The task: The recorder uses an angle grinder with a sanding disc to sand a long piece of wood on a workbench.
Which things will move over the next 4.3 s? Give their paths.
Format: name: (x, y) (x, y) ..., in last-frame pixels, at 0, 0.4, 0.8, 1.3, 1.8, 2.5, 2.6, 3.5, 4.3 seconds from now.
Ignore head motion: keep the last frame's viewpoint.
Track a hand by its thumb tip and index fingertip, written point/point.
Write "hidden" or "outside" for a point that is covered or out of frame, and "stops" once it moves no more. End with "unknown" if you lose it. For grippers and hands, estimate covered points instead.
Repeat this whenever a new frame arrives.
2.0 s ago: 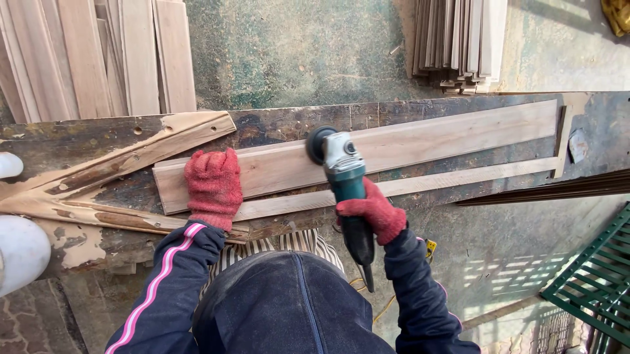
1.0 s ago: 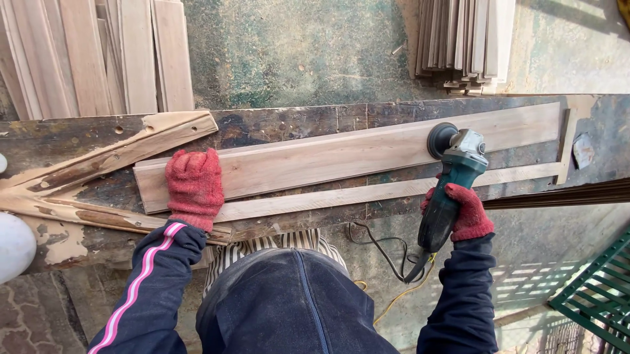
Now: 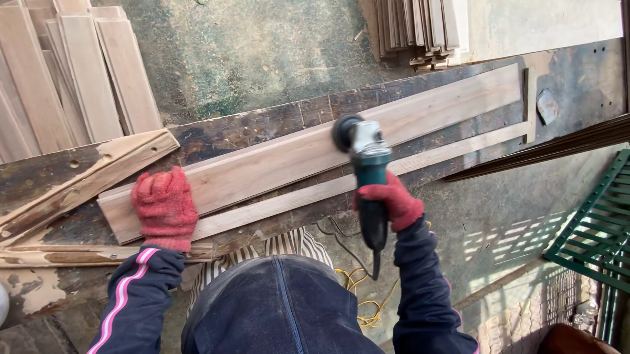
teal angle grinder: (370, 174) (430, 176) (334, 223) (404, 184) (422, 159) (446, 246) (444, 258) (428, 236) (279, 242)
long wide wooden plank: (320, 149) (324, 150) (326, 148) (327, 146) (324, 139) (379, 123) (382, 125) (377, 129) (377, 129)
left hand: (189, 180)/(183, 166) (186, 182)/(183, 167) (185, 180)/(183, 166) (185, 177)/(183, 168) (180, 178)/(181, 179) (370, 123)/(365, 117) (383, 126)/(379, 120) (163, 175)/(133, 163) (289, 263)/(295, 239)
right hand: (358, 195)/(358, 175) (420, 189)/(414, 174) (321, 253)/(320, 219) (401, 205)/(392, 183) (417, 181)/(407, 159) (448, 273)/(429, 234) (446, 283)/(429, 245) (422, 269)/(408, 229) (283, 307)/(285, 271)

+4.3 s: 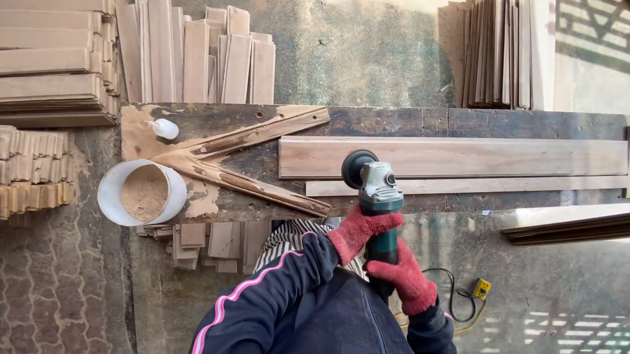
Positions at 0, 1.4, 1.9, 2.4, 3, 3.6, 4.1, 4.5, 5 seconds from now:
teal angle grinder: (380, 211) (371, 188) (340, 190) (321, 192) (310, 191) (368, 185) (398, 188) (335, 182) (294, 177)
left hand: (396, 222)/(396, 209) (392, 210)/(379, 195) (358, 209)/(347, 195) (345, 210)/(334, 196) (335, 209)/(325, 195) (387, 203)/(377, 190) (414, 206)/(402, 194) (355, 195)/(346, 185) (317, 187)/(311, 179)
right hand: (371, 268)/(372, 243) (352, 244)/(362, 234) (326, 247)/(338, 236) (311, 249)/(324, 238) (300, 250)/(314, 236) (355, 238)/(366, 230) (382, 237)/(391, 230) (327, 235)/(338, 225) (297, 233)/(308, 221)

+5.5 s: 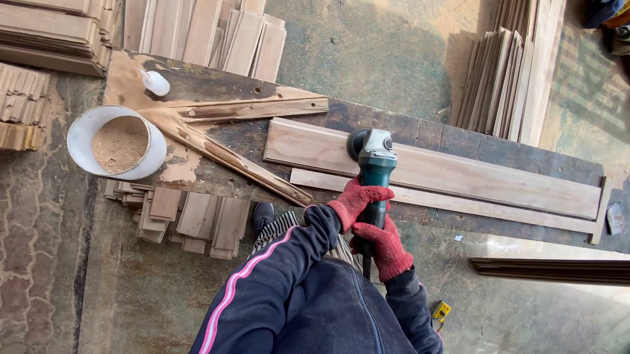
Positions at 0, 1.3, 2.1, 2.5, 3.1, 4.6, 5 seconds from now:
teal angle grinder: (375, 175) (374, 177) (295, 178) (328, 174) (404, 191) (377, 204) (376, 205)
left hand: (387, 193)/(378, 183) (392, 196)/(379, 186) (318, 188)/(308, 182) (349, 189)/(341, 181) (416, 209)/(404, 197) (398, 222)/(385, 209) (395, 223)/(384, 212)
right hand: (353, 227)/(362, 221) (356, 233)/(364, 226) (293, 237)/(305, 225) (318, 230)/(328, 222) (384, 229)/(390, 234) (357, 249)/(365, 248) (356, 253)/(365, 250)

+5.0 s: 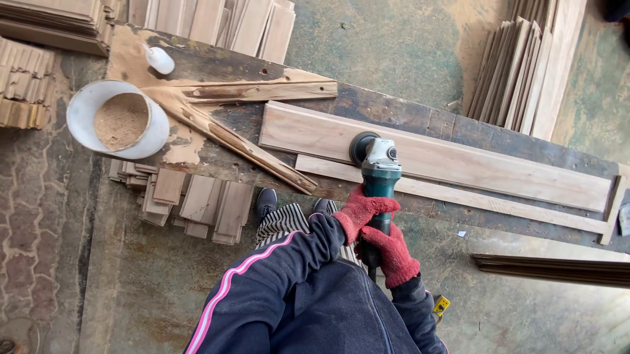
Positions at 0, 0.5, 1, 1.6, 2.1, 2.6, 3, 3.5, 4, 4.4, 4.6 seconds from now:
teal angle grinder: (379, 186) (289, 174) (356, 183) (285, 174) (297, 174) (365, 171) (309, 155) (301, 153) (288, 157) (336, 167) (358, 171)
left hand: (397, 205)/(386, 194) (313, 184)/(308, 183) (374, 201)/(364, 191) (315, 183)/(310, 178) (323, 186)/(315, 176) (387, 190)/(376, 176) (339, 167)/(327, 161) (318, 162)/(310, 165) (315, 167)/(305, 164) (358, 182)/(348, 173) (376, 189)/(366, 178)
right hand: (356, 232)/(364, 229) (287, 224)/(299, 217) (332, 227)/(340, 225) (287, 222)/(298, 214) (292, 225)/(303, 218) (339, 210)/(344, 211) (300, 203)/(311, 199) (295, 203)/(307, 200) (284, 207)/(297, 203) (313, 212)/(323, 209) (326, 212)/(335, 211)

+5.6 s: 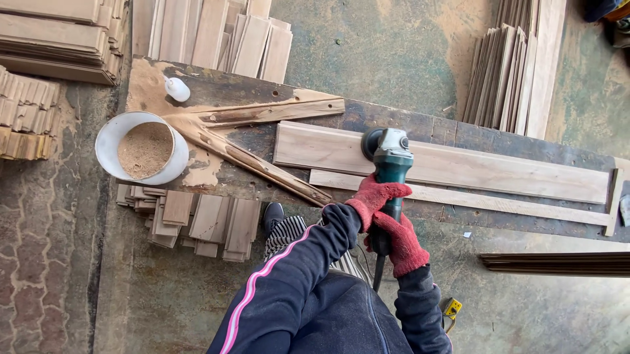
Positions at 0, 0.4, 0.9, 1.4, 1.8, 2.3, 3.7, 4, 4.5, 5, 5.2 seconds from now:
teal angle grinder: (391, 174) (370, 174) (298, 164) (288, 156) (316, 177) (301, 178) (299, 155) (316, 151) (439, 171) (383, 166) (344, 158)
left hand: (406, 191)/(394, 182) (389, 189)/(376, 182) (321, 173)/(312, 175) (307, 168)/(304, 166) (330, 186)/(327, 184) (325, 186)/(315, 183) (325, 165)/(312, 162) (339, 162)/(327, 157) (451, 189)/(434, 179) (398, 181)/(385, 173) (362, 171)/(350, 166)
right hand: (371, 215)/(376, 215) (353, 218)/(360, 217) (294, 212)/(305, 209) (283, 203)/(295, 202) (306, 223)/(316, 220) (295, 225)/(307, 221) (293, 204)/(304, 198) (310, 199)/(320, 193) (418, 204)/(421, 206) (364, 208)/(369, 205) (330, 203)/(337, 202)

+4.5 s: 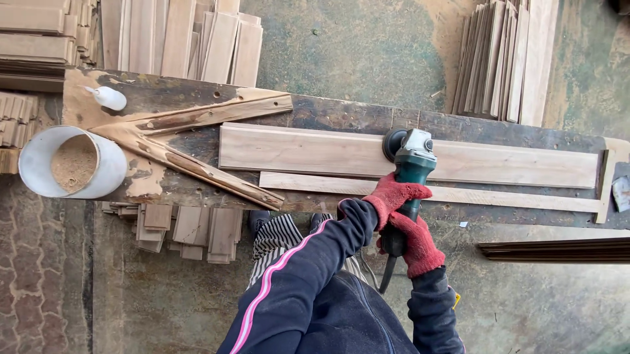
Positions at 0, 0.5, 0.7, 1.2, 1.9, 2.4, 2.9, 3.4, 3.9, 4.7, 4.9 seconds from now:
teal angle grinder: (411, 176) (349, 176) (306, 173) (250, 177) (408, 187) (340, 195) (259, 187) (366, 186) (366, 192) (270, 186) (338, 183)
left hand: (428, 194)/(413, 183) (367, 191)/(357, 183) (325, 185)/(318, 180) (277, 183)/(271, 179) (423, 203)/(411, 190) (364, 210)/(354, 199) (285, 195)/(278, 189) (384, 200)/(375, 189) (386, 206)/(374, 194) (295, 197)/(289, 191) (357, 195)/(348, 186)
right hand: (385, 215)/(390, 216) (329, 224)/(337, 220) (294, 222)/(304, 219) (247, 226)/(263, 220) (387, 228)/(393, 230) (325, 248)/(335, 240) (256, 243)/(273, 230) (347, 233)/(356, 229) (344, 237)/(353, 233) (266, 239)/(280, 228) (327, 231)/(335, 227)

